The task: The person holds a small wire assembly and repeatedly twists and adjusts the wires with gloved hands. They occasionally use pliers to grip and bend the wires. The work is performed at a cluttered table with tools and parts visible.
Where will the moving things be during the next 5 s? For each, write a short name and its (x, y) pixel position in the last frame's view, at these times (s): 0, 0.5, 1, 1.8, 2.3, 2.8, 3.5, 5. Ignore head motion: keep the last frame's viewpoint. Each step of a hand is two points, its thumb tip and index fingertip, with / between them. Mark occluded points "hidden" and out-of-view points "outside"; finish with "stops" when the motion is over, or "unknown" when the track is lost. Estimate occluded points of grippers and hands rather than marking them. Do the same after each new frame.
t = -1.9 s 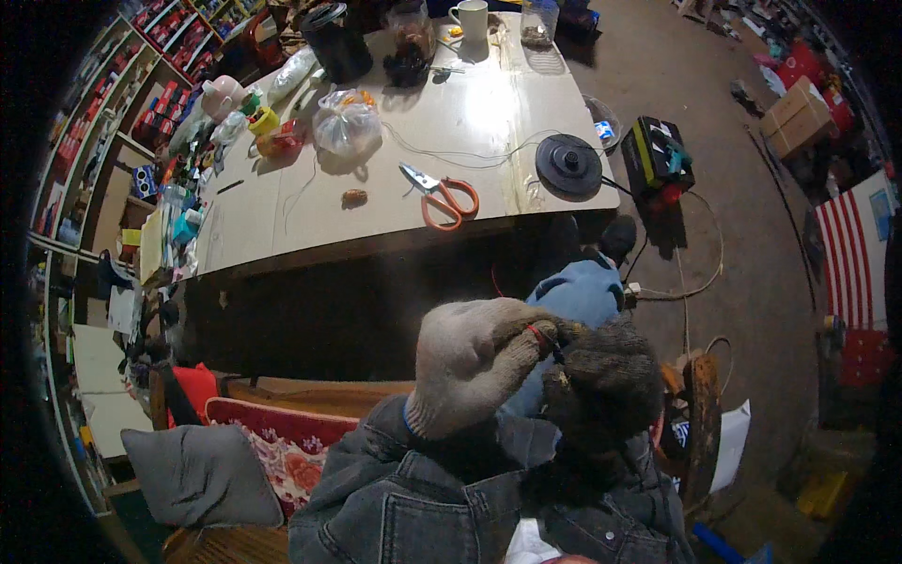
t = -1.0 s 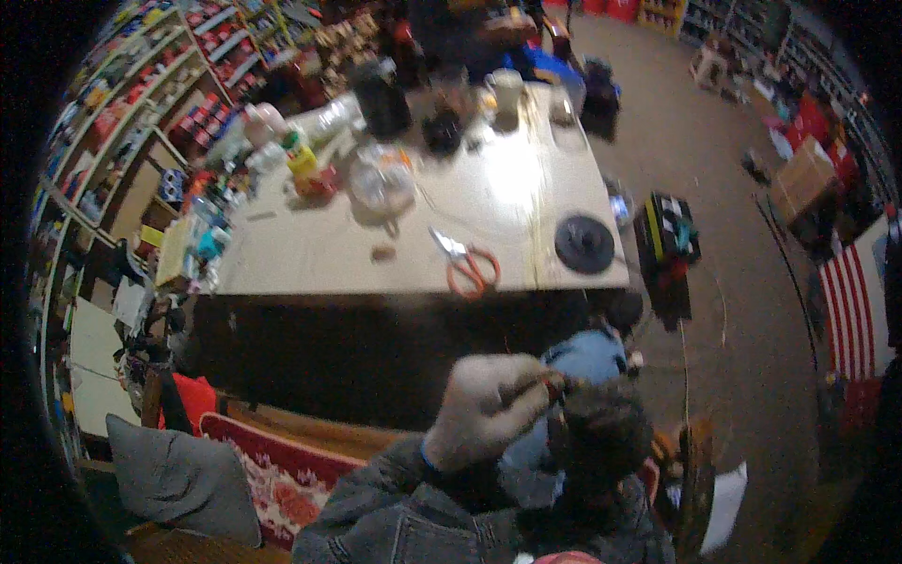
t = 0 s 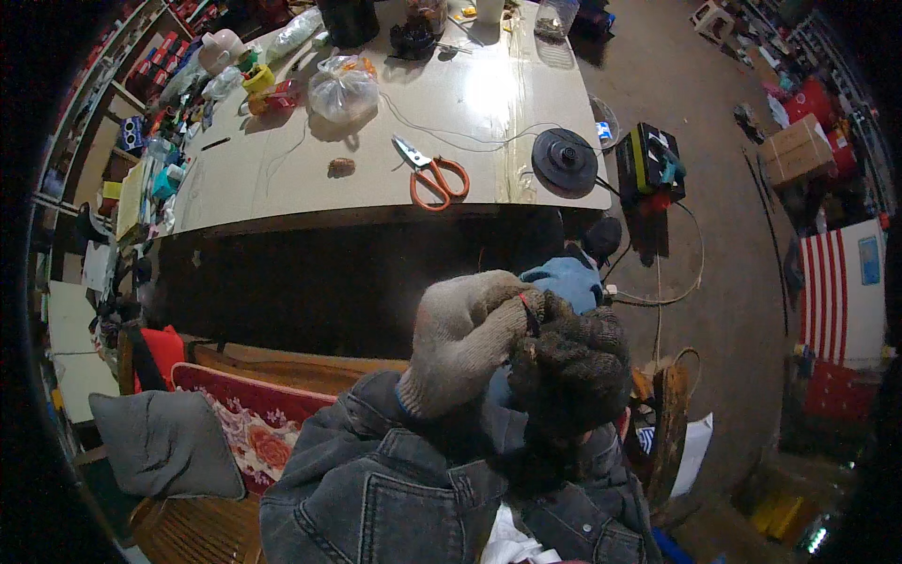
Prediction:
thin red wire assembly: (524, 302) (529, 314) (535, 321) (529, 316) (527, 317) (529, 320) (527, 320) (504, 285)
snap-off utility knife: (538, 338) (550, 354) (553, 355) (542, 339) (541, 348) (549, 354) (543, 356) (554, 364)
left hand: (528, 301)/(534, 306) (532, 313)/(532, 317) (538, 324)/(533, 322) (527, 317)/(521, 331) (531, 317)/(529, 323) (537, 324)/(532, 322) (532, 324)/(540, 327) (500, 280)/(511, 247)
right hand: (514, 385)/(529, 355) (524, 385)/(539, 349) (529, 379)/(548, 350) (502, 364)/(501, 334) (505, 385)/(520, 368) (518, 383)/(537, 358) (515, 374)/(527, 354) (508, 317)/(524, 287)

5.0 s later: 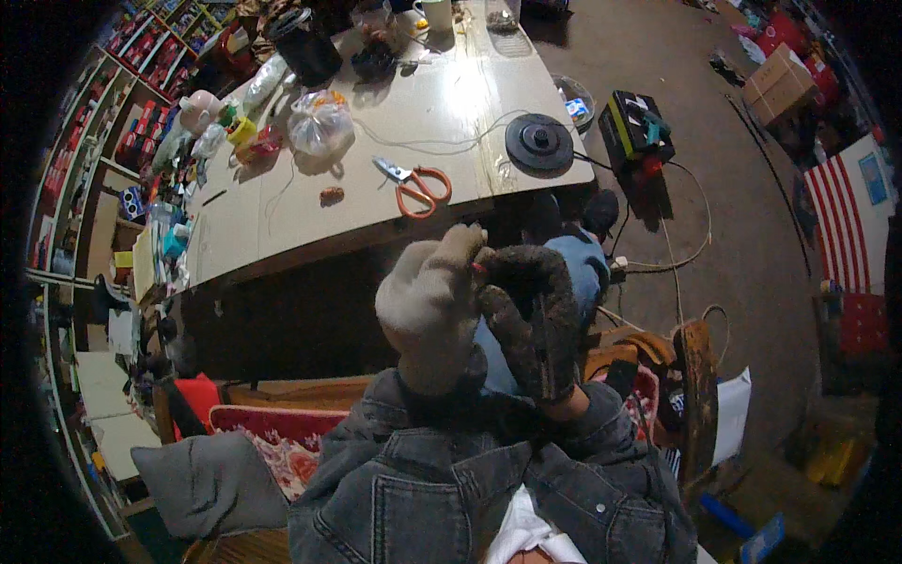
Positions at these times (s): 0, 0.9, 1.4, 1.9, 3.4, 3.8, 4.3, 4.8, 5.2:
thin red wire assembly: (476, 268) (499, 285) (481, 298) (487, 268) (480, 288) (503, 325) (500, 322) (502, 323) (523, 298)
snap-off utility knife: (540, 336) (578, 337) (542, 294) (520, 350) (542, 309) (554, 327) (558, 327) (574, 330) (562, 298)
left hand: (474, 264)/(473, 231) (483, 297)/(476, 270) (469, 301)/(481, 297) (472, 301)/(476, 286) (460, 317)/(476, 310) (439, 334)/(452, 336) (405, 334)/(430, 339) (409, 339)/(427, 355) (474, 358)/(492, 323)
right hand: (485, 298)/(497, 266) (524, 295)/(536, 275) (492, 283)/(492, 262) (489, 311)/(493, 282) (505, 305)/(499, 283) (483, 343)/(485, 309) (485, 369)/(480, 336) (493, 354)/(488, 330) (521, 323)/(524, 293)

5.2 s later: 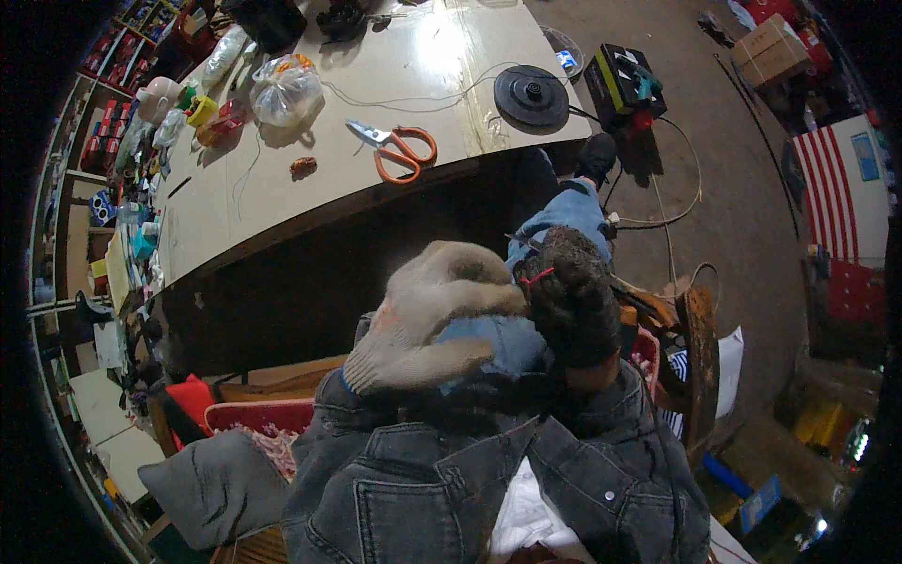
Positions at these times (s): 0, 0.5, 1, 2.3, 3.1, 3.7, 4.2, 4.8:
thin red wire assembly: (537, 276) (500, 225) (496, 213) (564, 339) (556, 297) (548, 275) (553, 278) (544, 301)
snap-off utility knife: (578, 274) (598, 263) (600, 237) (614, 331) (623, 331) (630, 331) (598, 337) (620, 341)
left hand: (489, 351)/(504, 308) (469, 247)/(479, 218) (466, 226)/(467, 215) (476, 365)/(483, 321) (506, 341)/(516, 318) (523, 330)/(517, 319) (508, 310)/(507, 299) (497, 337)/(513, 300)
right hand: (533, 302)/(535, 269) (556, 248)/(545, 200) (545, 218)/(533, 218) (523, 330)/(535, 309) (523, 320)/(533, 297) (532, 306)/(538, 283) (526, 304)/(529, 277) (513, 328)/(518, 304)

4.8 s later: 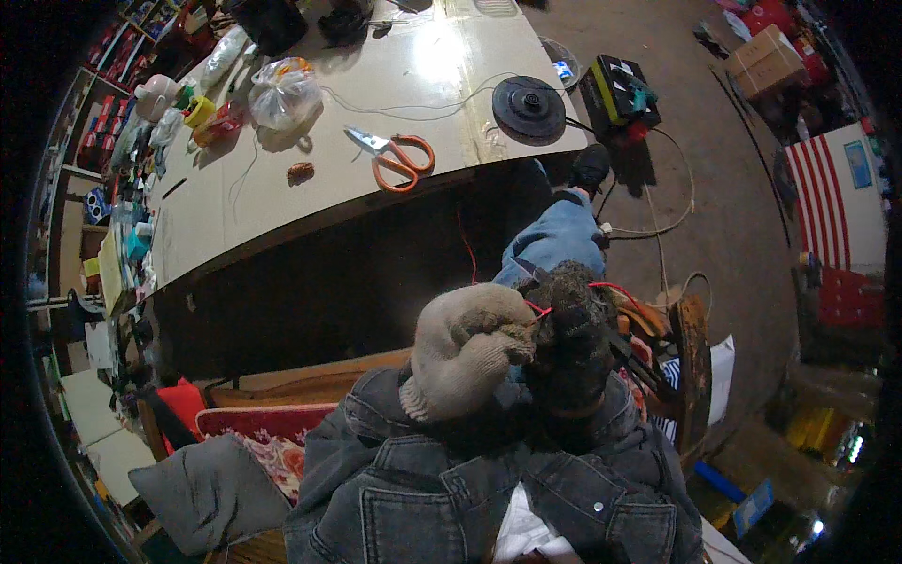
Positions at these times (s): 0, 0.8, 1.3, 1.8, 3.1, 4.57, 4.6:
thin red wire assembly: (543, 310) (504, 294) (473, 263) (473, 257) (427, 277) (569, 276) (568, 276)
snap-off utility knife: (617, 350) (600, 296) (530, 311) (524, 313) (483, 300) hidden hidden
left hand: (498, 346)/(513, 309) (399, 330)/(448, 308) (398, 287)/(423, 307) (443, 288)/(441, 262) (375, 261)/(400, 244) (608, 355)/(615, 334) (611, 351)/(618, 330)
right hand: (512, 338)/(517, 313) (522, 312)/(514, 282) (464, 290)/(461, 258) (467, 292)/(469, 271) (443, 283)/(439, 268) (534, 274)/(533, 254) (538, 276)/(535, 255)

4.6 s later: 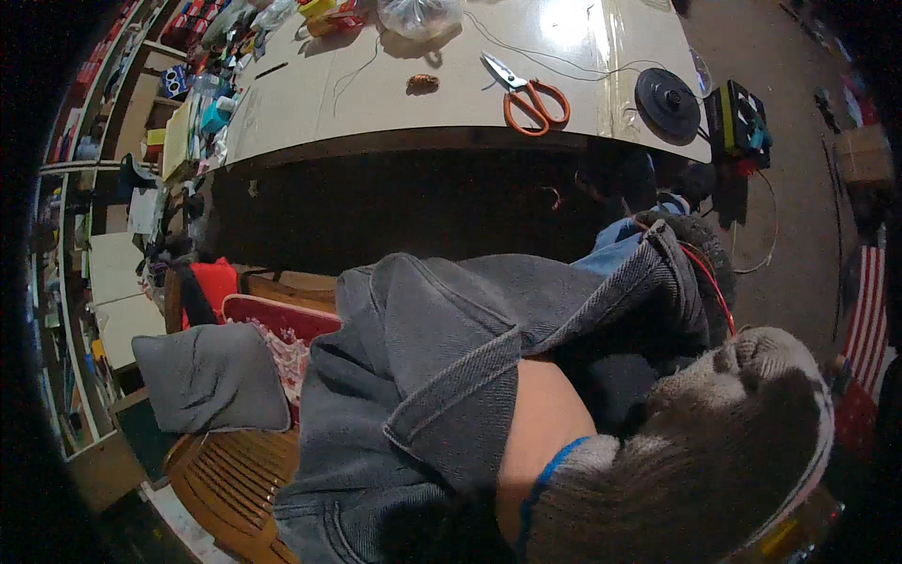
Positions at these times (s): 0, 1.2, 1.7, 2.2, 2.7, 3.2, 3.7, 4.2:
thin red wire assembly: (705, 275) (660, 299) (654, 293) (654, 296) (650, 295) (648, 290) (647, 282) (645, 276)
snap-off utility knife: hidden hidden (671, 365) (673, 370) (673, 377) (671, 378) (671, 372) (650, 344)
left hand: (731, 360)/(744, 342) (656, 305)/(659, 265) (631, 305)/(638, 282) (632, 304)/(634, 275) (629, 307)/(639, 268) (628, 302)/(635, 269) (621, 297)/(627, 270) (618, 284)/(625, 270)
right hand: (666, 265)/(666, 244) (645, 345)/(654, 311) (635, 355)/(646, 319) (630, 355)/(643, 317) (624, 361)/(640, 321) (617, 361)/(632, 322) (609, 365)/(625, 325) (581, 355)/(591, 320)

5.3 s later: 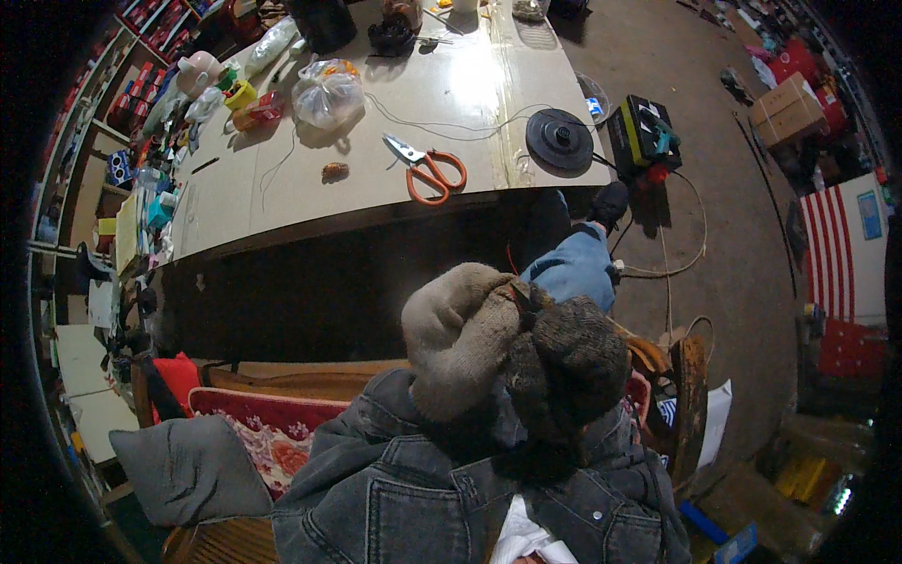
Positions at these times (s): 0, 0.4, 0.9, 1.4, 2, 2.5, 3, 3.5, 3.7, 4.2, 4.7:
thin red wire assembly: (509, 288) (503, 292) (499, 284) (507, 299) (505, 292) (501, 290) (496, 290) (500, 297) (496, 292) (488, 290) (477, 269)
snap-off utility knife: (538, 345) (520, 322) (512, 313) (520, 333) (518, 326) (511, 320) (508, 323) (512, 331) (507, 322) (500, 319) (489, 329)
left hand: (505, 306)/(516, 287) (500, 303)/(514, 290) (487, 288)/(501, 279) (496, 298)/(502, 295) (502, 299)/(511, 287) (496, 297)/(508, 288) (494, 298)/(505, 285) (492, 303)/(506, 287) (489, 301)/(504, 289) (477, 296)/(494, 284) (479, 272)/(494, 268)
right hand: (507, 378)/(525, 344) (499, 376)/(514, 347) (491, 380)/(498, 355) (497, 404)/(504, 365) (491, 394)/(496, 361) (497, 376)/(502, 351) (492, 390)/(498, 366) (502, 388)/(520, 361) (499, 386)/(510, 358) (490, 385)/(496, 363) (485, 372)/(484, 333)

